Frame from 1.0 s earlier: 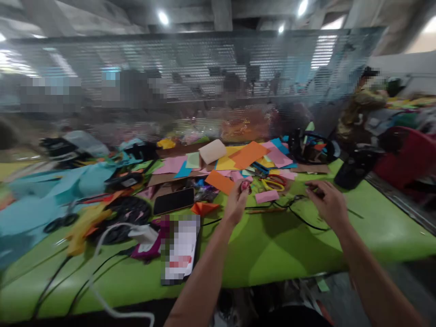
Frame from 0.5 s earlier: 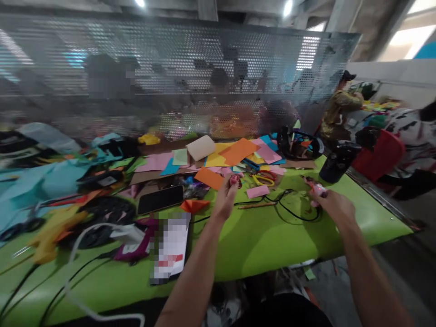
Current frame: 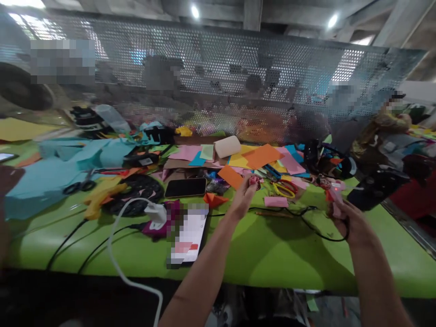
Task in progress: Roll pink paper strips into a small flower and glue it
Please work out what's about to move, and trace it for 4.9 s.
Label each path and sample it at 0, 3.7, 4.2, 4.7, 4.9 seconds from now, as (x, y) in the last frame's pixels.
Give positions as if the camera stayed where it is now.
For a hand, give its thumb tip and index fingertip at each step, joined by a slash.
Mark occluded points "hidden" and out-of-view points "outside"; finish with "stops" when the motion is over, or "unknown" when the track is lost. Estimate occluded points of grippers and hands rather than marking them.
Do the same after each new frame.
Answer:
pink hot glue gun: (334, 197) (291, 191) stops
right hand: (334, 200)/(332, 199) (289, 203)/(285, 197) unknown

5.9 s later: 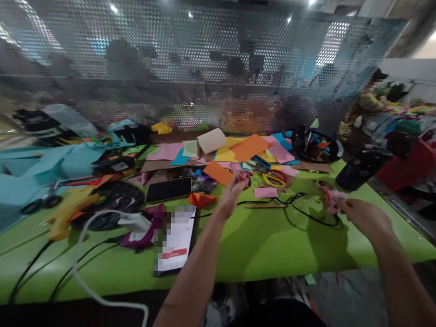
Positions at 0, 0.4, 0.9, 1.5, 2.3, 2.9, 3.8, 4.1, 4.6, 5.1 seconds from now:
small pink rolled paper flower: (243, 177) (250, 181) (252, 183) stops
pink hot glue gun: (326, 185) (334, 195) stops
left hand: (247, 180)/(251, 176) (253, 187)/(258, 183) (255, 187)/(260, 185) (256, 192)/(258, 191) (256, 192)/(260, 187) (257, 189)/(259, 184) (255, 186)/(257, 182) stops

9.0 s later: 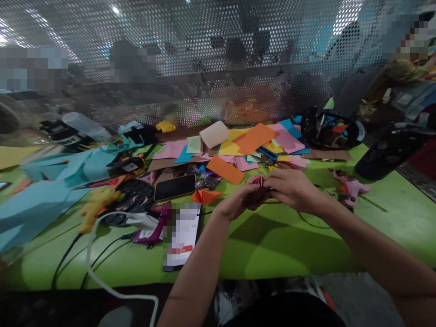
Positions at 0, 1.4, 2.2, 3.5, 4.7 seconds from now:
left hand: (262, 185)/(264, 182) (261, 190)/(263, 182) (260, 185)/(261, 181) (271, 190)/(267, 182) (269, 192)/(266, 183)
right hand: (267, 190)/(266, 192) (269, 189)/(265, 193) (269, 185)/(267, 186) (266, 181)/(269, 183) (270, 182)/(269, 183)

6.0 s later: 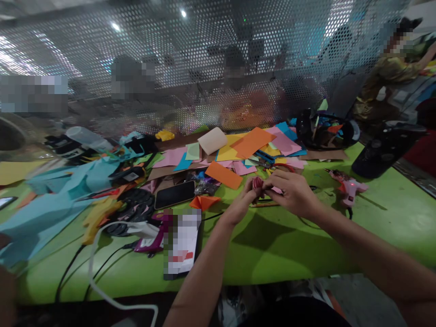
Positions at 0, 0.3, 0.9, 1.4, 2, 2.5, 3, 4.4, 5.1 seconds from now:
pink hot glue gun: (349, 186) (349, 186) (349, 186) (349, 186) (349, 186) (347, 188) (335, 184) (296, 192) (297, 191)
right hand: (265, 189)/(264, 191) (266, 189)/(264, 189) (266, 189)/(265, 189) (268, 187)/(268, 188) (317, 178)/(315, 175) (339, 190)/(356, 190) (338, 183)/(338, 175) (298, 205)/(308, 215) (298, 204)/(303, 210)

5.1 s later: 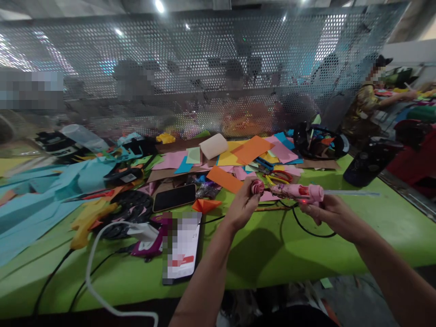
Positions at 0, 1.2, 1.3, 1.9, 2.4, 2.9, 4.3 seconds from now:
pink hot glue gun: (300, 193) (300, 195) (301, 194) (332, 189) (338, 195) stops
right hand: (300, 205)/(303, 212) (298, 208)/(307, 216) (299, 207)/(304, 214) (327, 186)/(329, 196) (292, 195)/(288, 196) (269, 194)/(268, 196) (274, 197)/(269, 199)

